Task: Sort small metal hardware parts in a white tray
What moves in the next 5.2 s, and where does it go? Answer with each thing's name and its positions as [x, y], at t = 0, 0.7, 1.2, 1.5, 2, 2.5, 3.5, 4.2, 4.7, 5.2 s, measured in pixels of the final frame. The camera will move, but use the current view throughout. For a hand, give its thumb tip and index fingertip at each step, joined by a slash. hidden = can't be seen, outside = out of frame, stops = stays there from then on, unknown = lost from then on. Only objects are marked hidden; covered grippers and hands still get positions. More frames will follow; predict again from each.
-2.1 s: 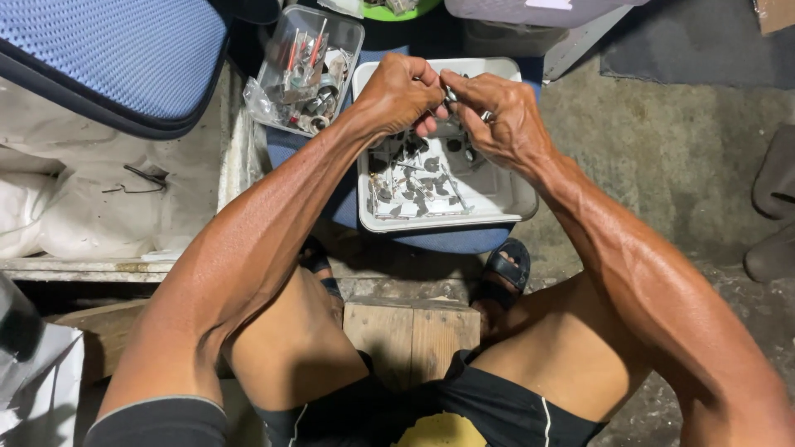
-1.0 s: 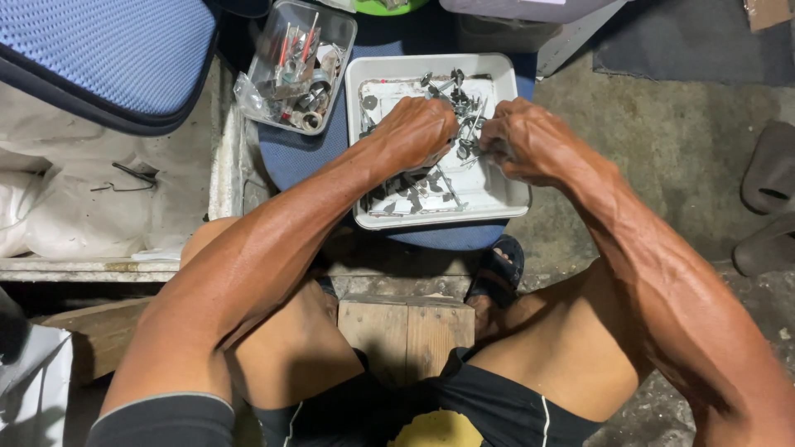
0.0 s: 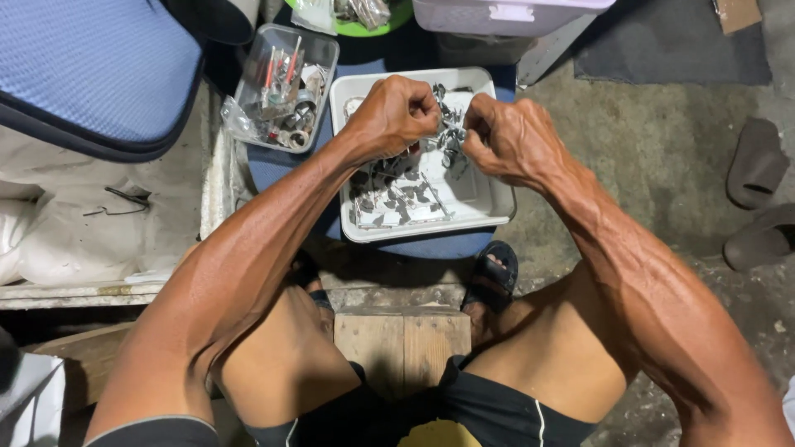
left hand: [432, 119]/[434, 126] [436, 109]/[441, 123] [404, 78]/[405, 95] [346, 100]/[368, 107] [348, 106]/[369, 117] [416, 97]/[411, 108] [431, 112]/[431, 119] [416, 111]/[421, 126] [409, 144]/[409, 163] [391, 109]/[412, 101]
right hand: [479, 134]/[475, 130] [462, 125]/[463, 127] [455, 131]/[455, 121] [456, 126]/[454, 134] [458, 129]/[457, 133] [465, 98]/[466, 110] [446, 123]/[454, 121] [456, 114]/[465, 97] [465, 157]/[464, 156] [474, 126]/[475, 133]

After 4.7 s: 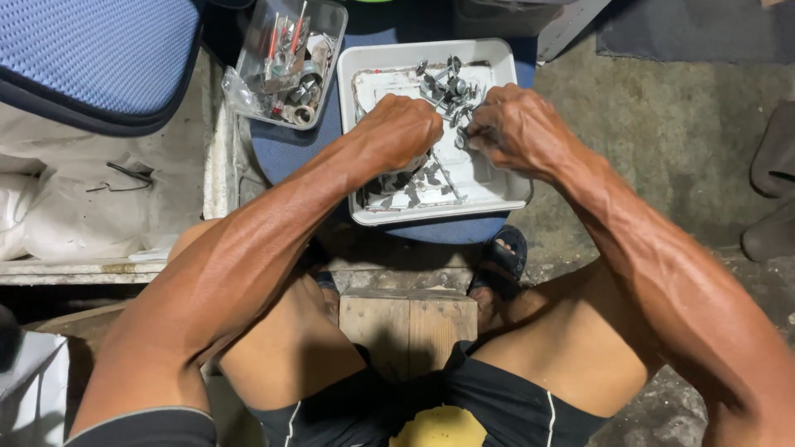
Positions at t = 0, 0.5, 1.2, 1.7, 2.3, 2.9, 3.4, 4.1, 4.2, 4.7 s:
silver roofing nail: hidden hidden [487, 105] [479, 109] [476, 115] [464, 124] [451, 128] [440, 106] [454, 97] [433, 124]
left hand: [420, 122]/[419, 143] [402, 84]/[424, 76] [421, 117]/[417, 117] [412, 182]/[408, 160] [382, 103]/[395, 119] [385, 163]/[374, 145] [419, 126]/[414, 117] [454, 109]/[444, 107] [453, 95]/[445, 101] [426, 126]/[411, 134]
right hand: [478, 137]/[477, 137] [490, 103]/[491, 111] [488, 114]/[488, 97] [486, 117]/[481, 103] [486, 121]/[479, 110] [475, 138]/[469, 122] [454, 127]/[454, 121] [460, 106]/[468, 118] [467, 93]/[475, 103] [452, 124]/[453, 127]

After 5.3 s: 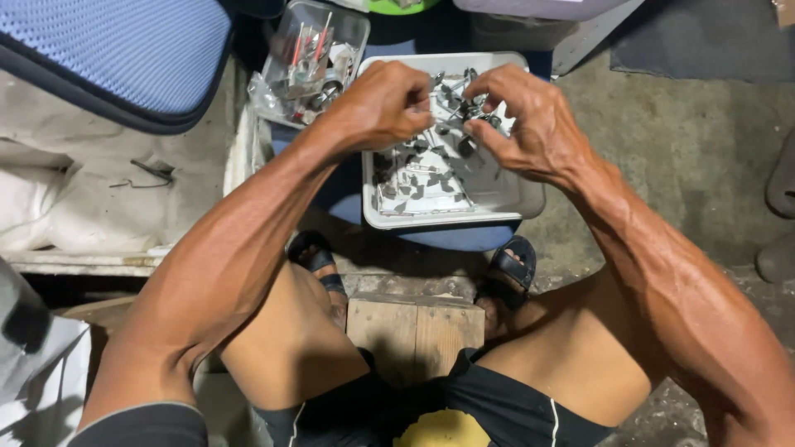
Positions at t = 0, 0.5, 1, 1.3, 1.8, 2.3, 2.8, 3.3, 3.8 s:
silver roofing nail: hidden hidden [471, 143] [464, 122] [495, 142] hidden hidden hidden hidden
left hand: [422, 117]/[419, 119] [391, 132]/[387, 127] [412, 118]/[417, 128] [449, 121]/[444, 128] [407, 119]/[416, 108] [409, 126]/[409, 106] [400, 108]/[399, 100] [451, 106]/[447, 121] [459, 101]/[458, 101]
right hand: [472, 115]/[469, 95] [505, 147]/[497, 152] [483, 135]/[480, 128] [464, 134]/[452, 117] [493, 152]/[498, 142] [501, 124]/[500, 112] [479, 125]/[465, 120] [485, 102]/[482, 93] [483, 103]/[494, 111]

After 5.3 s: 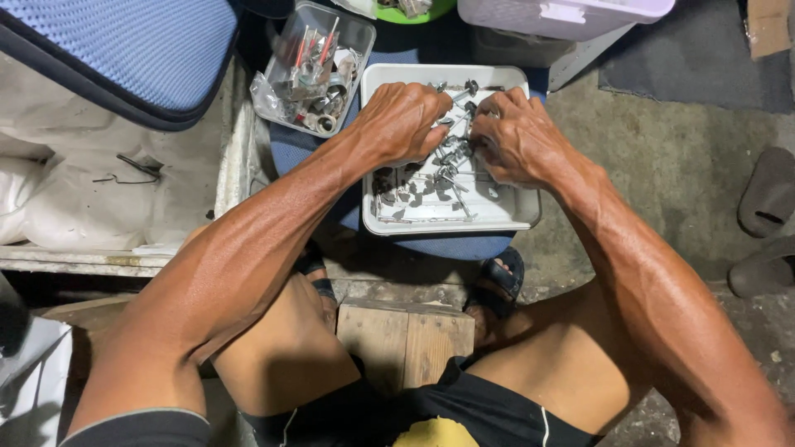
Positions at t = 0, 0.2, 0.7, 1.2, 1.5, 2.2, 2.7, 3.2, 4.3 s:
silver roofing nail: hidden hidden [467, 124] [485, 116] [488, 128] hidden hidden hidden hidden
silver roofing nail: hidden hidden hidden hidden hidden [456, 126] [468, 111] [473, 115] [482, 119]
left hand: [443, 131]/[426, 120] [437, 130]/[421, 126] [468, 128]/[465, 121] [495, 122]/[472, 124] [446, 129]/[442, 124] [447, 132]/[442, 126] [451, 113]/[453, 102] [463, 125]/[465, 112] [416, 102]/[421, 109]
right hand: [487, 158]/[479, 139] [475, 163]/[474, 144] [482, 132]/[491, 131] [483, 118]/[485, 113] [508, 123]/[496, 129] [485, 124]/[480, 128] [487, 115]/[491, 123] [491, 120]/[494, 126] [494, 133]/[495, 128]

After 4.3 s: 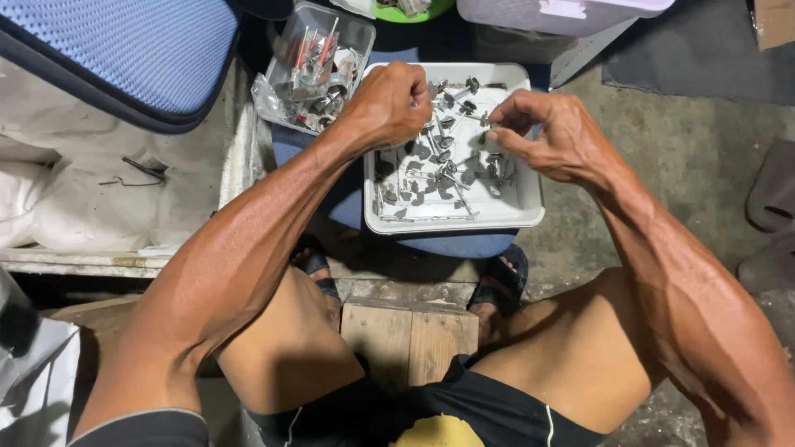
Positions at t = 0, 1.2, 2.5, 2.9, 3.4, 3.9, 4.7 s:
silver roofing nail: hidden [492, 121] [491, 115] [480, 146] hidden hidden hidden
left hand: [416, 103]/[421, 110] [478, 126]/[449, 139] [481, 103]/[480, 106] [425, 95]/[429, 95] [438, 148]/[439, 146] [489, 127]/[480, 128] [469, 123]/[473, 116]
right hand: [494, 132]/[495, 128] [504, 123]/[507, 118] [496, 105]/[504, 108] [494, 128]/[503, 134] [508, 141]/[505, 135] [499, 125]/[493, 124] [493, 126]/[498, 134]

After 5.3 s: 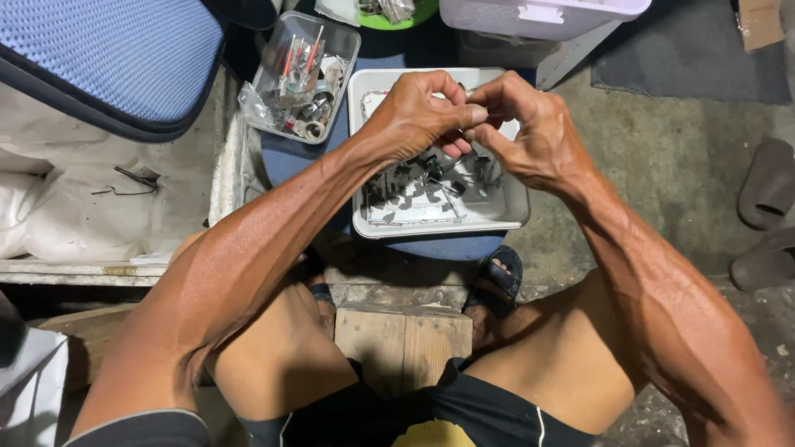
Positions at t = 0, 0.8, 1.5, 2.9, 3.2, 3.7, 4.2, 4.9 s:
silver roofing nail: hidden hidden [481, 123] [458, 124] [475, 154] hidden hidden hidden
silver roofing nail: hidden hidden hidden hidden hidden hidden [439, 146] [468, 132]
left hand: [483, 112]/[461, 109] [448, 128]/[429, 129] [460, 116]/[456, 128] [447, 116]/[447, 120] [422, 95]/[420, 115] [408, 163]/[401, 149] [405, 133]/[416, 123] [446, 135]/[438, 149]
right hand: [468, 126]/[474, 109] [492, 148]/[477, 108] [499, 125]/[495, 116] [469, 134]/[470, 137] [468, 150]/[466, 155] [452, 158]/[441, 157] [452, 148]/[449, 152] [480, 133]/[476, 128]

